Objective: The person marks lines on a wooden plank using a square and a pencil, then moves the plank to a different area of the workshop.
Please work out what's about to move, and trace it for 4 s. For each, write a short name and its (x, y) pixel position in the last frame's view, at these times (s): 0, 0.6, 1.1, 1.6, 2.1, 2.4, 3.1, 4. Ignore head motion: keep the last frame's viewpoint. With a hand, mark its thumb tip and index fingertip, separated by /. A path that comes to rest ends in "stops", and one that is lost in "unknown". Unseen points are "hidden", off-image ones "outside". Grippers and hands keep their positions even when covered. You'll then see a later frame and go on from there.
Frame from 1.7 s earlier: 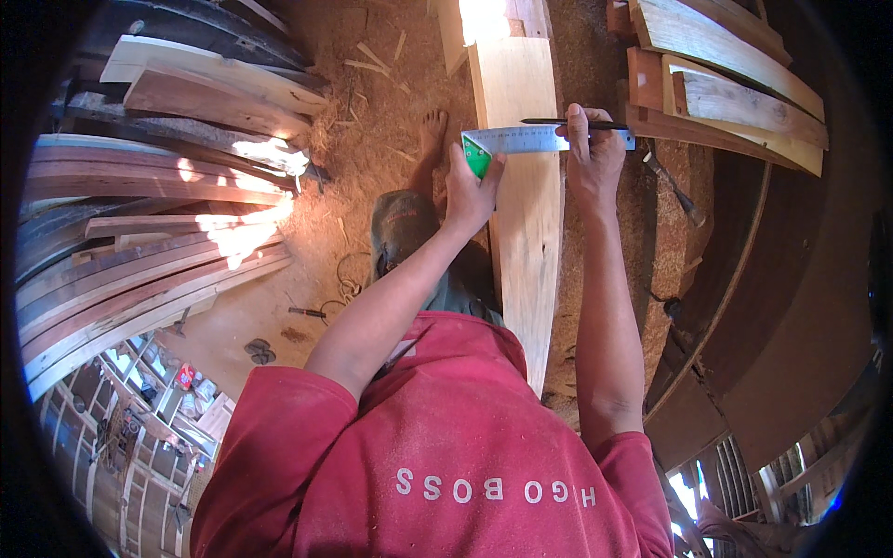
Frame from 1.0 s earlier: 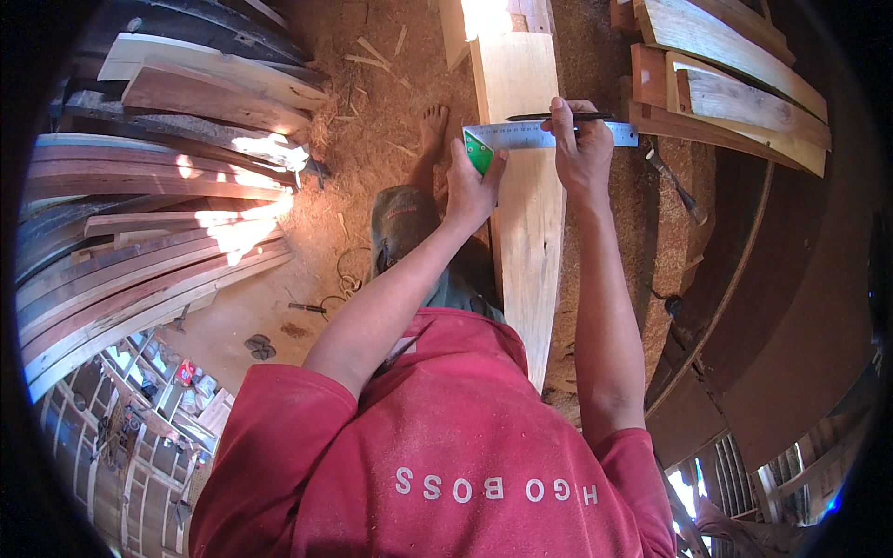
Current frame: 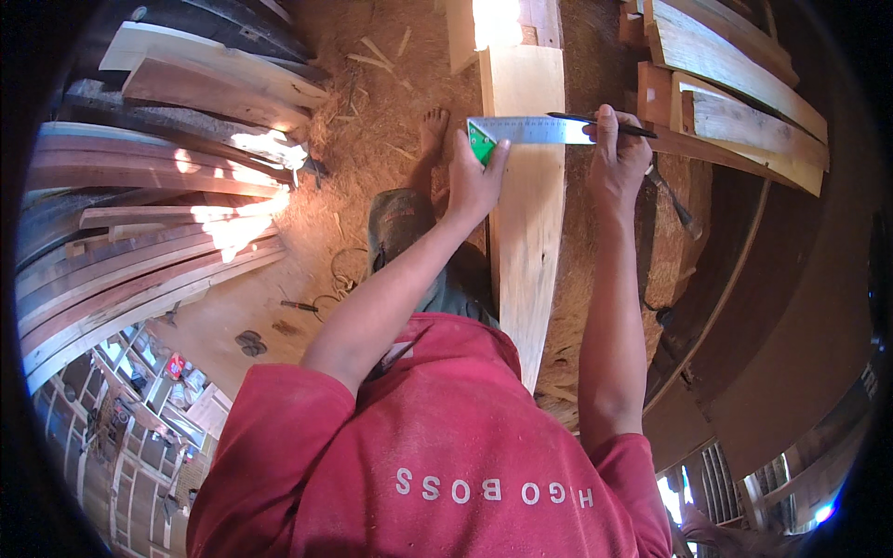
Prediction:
steel try square with green handle: (525, 131) (522, 90) (521, 90) (518, 89) (518, 90) (517, 90) (573, 86) (487, 257)
black marking pen: (601, 123) (605, 110) (597, 93) (587, 81) (552, 63) (547, 63) (492, 49) (539, 223)
left hand: (509, 143)/(481, 142) (502, 101)/(476, 100) (502, 103)/(475, 98) (503, 102)/(475, 96) (504, 105)/(482, 93) (504, 105)/(481, 93) (503, 105)/(475, 86) (470, 254)/(479, 213)
right hand: (605, 107)/(597, 118) (612, 94)/(599, 106) (601, 78)/(589, 90) (588, 65)/(580, 79) (545, 47)/(542, 60) (539, 48)/(540, 64) (476, 53)/(491, 55) (526, 214)/(526, 201)

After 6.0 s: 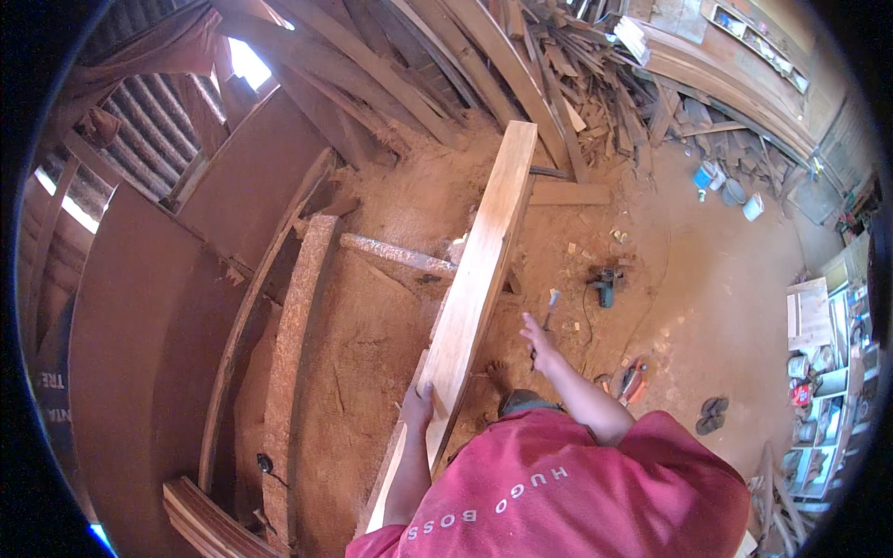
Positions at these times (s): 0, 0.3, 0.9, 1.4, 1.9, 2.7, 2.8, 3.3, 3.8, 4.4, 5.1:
steel try square with green handle: (547, 315) (503, 310) (519, 334) (501, 319) (568, 357) (598, 363) (608, 359) (626, 328) (508, 297) (470, 198) (505, 167)
black marking pen: hidden hidden hidden hidden (561, 369) (579, 382) (588, 380) (601, 348) (529, 287) (562, 183) (557, 168)
long pale wooden plank: (462, 321) (461, 321) (485, 340) (453, 360) (442, 360) (452, 355) (461, 355) (455, 339) (463, 304) stops
left hand: (428, 386)/(418, 389) (429, 369)/(424, 374) (459, 391)/(441, 398) (433, 443)/(405, 415) (424, 447)/(390, 419) (431, 456)/(409, 424) (433, 458)/(413, 423) (416, 453)/(387, 426) (498, 335)/(460, 311) (490, 221)/(477, 216) (549, 181)/(529, 161)
right hand: (526, 318)/(523, 327) (478, 311)/(488, 326) (492, 334)/(499, 353) (472, 328)/(479, 340) (566, 335)/(564, 338) (594, 353)/(592, 357) (596, 348)/(593, 352) (610, 316)/(608, 324) (527, 299)/(525, 299) (544, 185)/(545, 188) (544, 172)/(544, 178)

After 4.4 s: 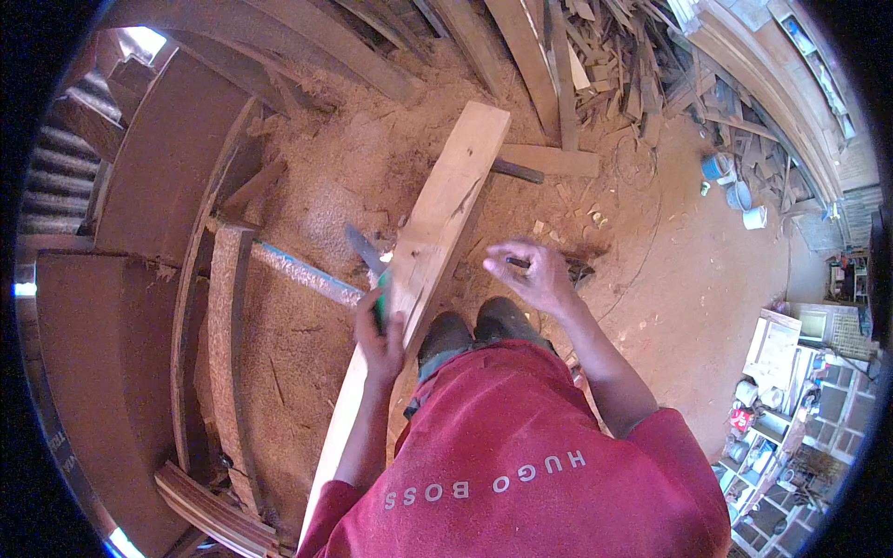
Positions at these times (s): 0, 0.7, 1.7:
steel try square with green handle: (374, 265) (458, 154) (469, 132)
black marking pen: (518, 262) (532, 171) (508, 98)
left hand: (397, 310)/(382, 297) (513, 200)/(492, 158) (528, 167)/(505, 126)
right hand: (485, 270)/(491, 257) (512, 176)/(511, 180) (496, 107)/(494, 102)

